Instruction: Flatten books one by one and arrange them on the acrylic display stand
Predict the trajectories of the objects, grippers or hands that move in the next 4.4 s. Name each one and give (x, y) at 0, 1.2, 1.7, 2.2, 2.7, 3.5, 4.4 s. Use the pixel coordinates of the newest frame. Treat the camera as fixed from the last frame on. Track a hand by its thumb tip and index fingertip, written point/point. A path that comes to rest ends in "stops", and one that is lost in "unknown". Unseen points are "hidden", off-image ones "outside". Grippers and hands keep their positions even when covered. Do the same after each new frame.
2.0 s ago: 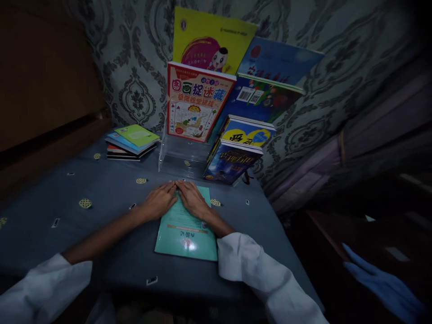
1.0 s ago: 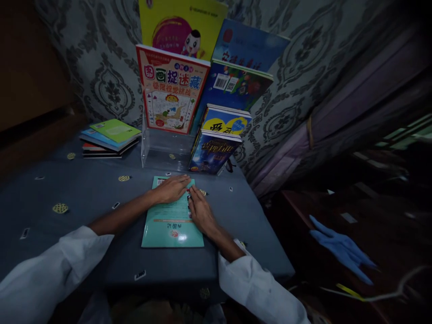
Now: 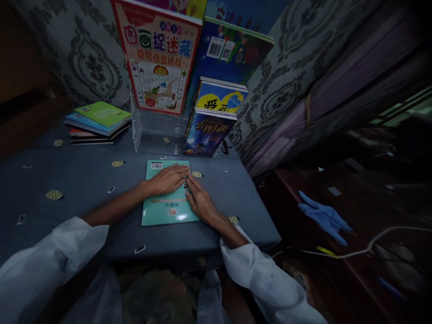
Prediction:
white and teal illustrated paperback (西游记): (169, 192) (164, 219) (157, 213) (167, 156) (159, 182) (161, 188) (159, 189)
left hand: (186, 180)/(192, 173) (185, 240)/(196, 221) (134, 240)/(167, 220) (141, 157)/(152, 156) (147, 169)/(144, 165) (146, 171)/(147, 162) (177, 168)/(184, 162)
right hand: (185, 192)/(183, 178) (195, 254)/(186, 235) (198, 228)/(186, 219) (194, 164)/(192, 166) (178, 178)/(187, 188) (176, 176)/(175, 166) (179, 175)/(174, 167)

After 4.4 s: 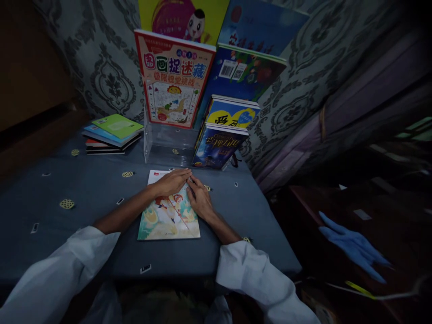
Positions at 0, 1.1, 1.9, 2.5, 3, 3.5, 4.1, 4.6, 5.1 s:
left hand: (185, 181)/(192, 175) (186, 189)/(193, 184) (187, 215)/(199, 210) (186, 210)/(196, 203) (188, 217)/(198, 210) (186, 238)/(197, 225) (186, 209)/(192, 198) (161, 184)/(164, 175) (151, 177)/(157, 170)
right hand: (187, 189)/(183, 179) (191, 197)/(184, 189) (194, 231)/(185, 217) (188, 238)/(184, 222) (191, 231)/(186, 228) (196, 239)/(186, 234) (195, 239)/(187, 233) (191, 218)/(184, 218) (160, 184)/(159, 173)

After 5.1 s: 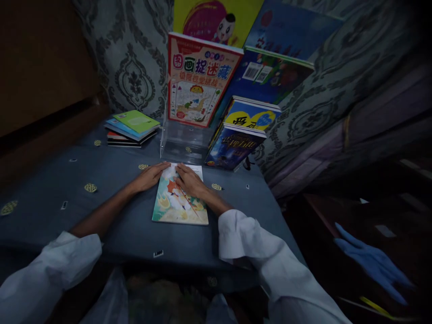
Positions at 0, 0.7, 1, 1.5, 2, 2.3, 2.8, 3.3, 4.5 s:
left hand: (166, 171)/(172, 165) (163, 169)/(170, 163) (163, 171)/(170, 164) (166, 177)/(170, 168) (160, 192)/(166, 180) (150, 222)/(162, 203) (155, 240)/(169, 222) (193, 249)/(205, 229) (184, 182)/(183, 170)
right hand: (174, 178)/(173, 168) (162, 188)/(155, 183) (157, 212)/(150, 207) (160, 224)/(147, 219) (159, 223)/(147, 219) (168, 230)/(158, 220) (207, 237)/(201, 218) (208, 237)/(203, 216) (206, 239)/(199, 219)

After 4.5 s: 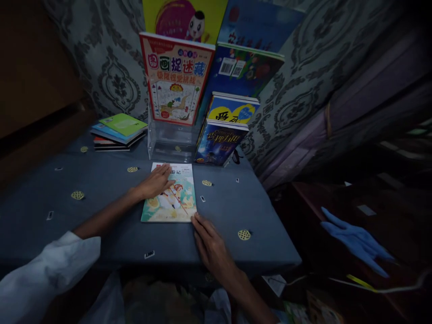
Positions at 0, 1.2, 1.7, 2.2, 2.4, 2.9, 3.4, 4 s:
white and teal illustrated paperback (西游记): (170, 191) (170, 191) (171, 193) (173, 194) (171, 192) (164, 179) (168, 189) (167, 182)
left hand: (173, 181)/(172, 169) (164, 186)/(164, 173) unknown
right hand: (197, 234)/(188, 215) (178, 190)/(175, 179) (182, 177)/(183, 167) (188, 170)/(190, 161) (188, 165)/(188, 157) (182, 167)/(198, 142) (191, 198)/(193, 179) (189, 189)/(195, 171)

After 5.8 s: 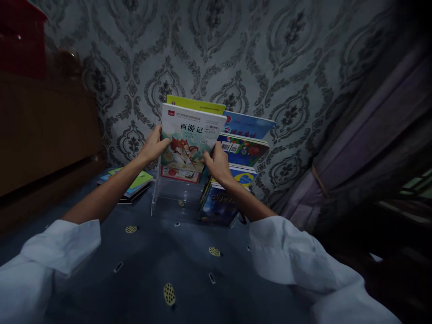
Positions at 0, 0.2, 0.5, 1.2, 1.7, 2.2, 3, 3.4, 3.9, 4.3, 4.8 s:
white and teal illustrated paperback (西游记): (190, 141) (188, 141) (187, 147) (185, 154) stops
right hand: (204, 151)/(207, 148) (204, 151)/(207, 147) (204, 155)/(207, 152) (209, 146)/(208, 129) (200, 163)/(204, 148) (193, 170)/(201, 156) (192, 174)/(200, 159) (193, 174)/(201, 159) (193, 172)/(201, 159) (194, 173)/(200, 160) (191, 180)/(198, 166)

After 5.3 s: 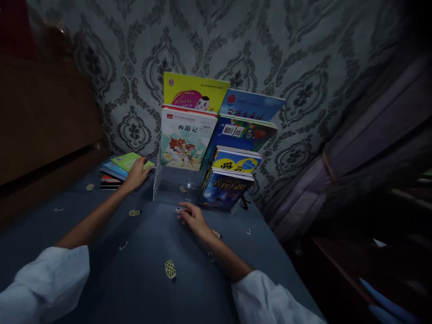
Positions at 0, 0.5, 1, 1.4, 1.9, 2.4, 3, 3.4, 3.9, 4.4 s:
small lime green book: (131, 163) (131, 163) (132, 165) (128, 169) (125, 173) (106, 197) (99, 268) (117, 279) (142, 266) (169, 262)
left hand: (151, 166)/(150, 159) (139, 179)/(133, 173) (137, 177)/(135, 175) (133, 181)/(131, 181) (128, 182)/(131, 179) (103, 209)/(115, 200) (76, 304)/(113, 274) (104, 317)/(134, 289) (124, 298)/(147, 283) unknown
right hand: (181, 212)/(178, 204) (180, 225)/(174, 221) (180, 225)/(173, 223) (180, 226)/(172, 224) (180, 227)/(172, 225) (180, 227)/(171, 226) (170, 239)/(161, 237) (157, 262)/(147, 250) (175, 266)/(168, 252) (193, 273)/(186, 265)

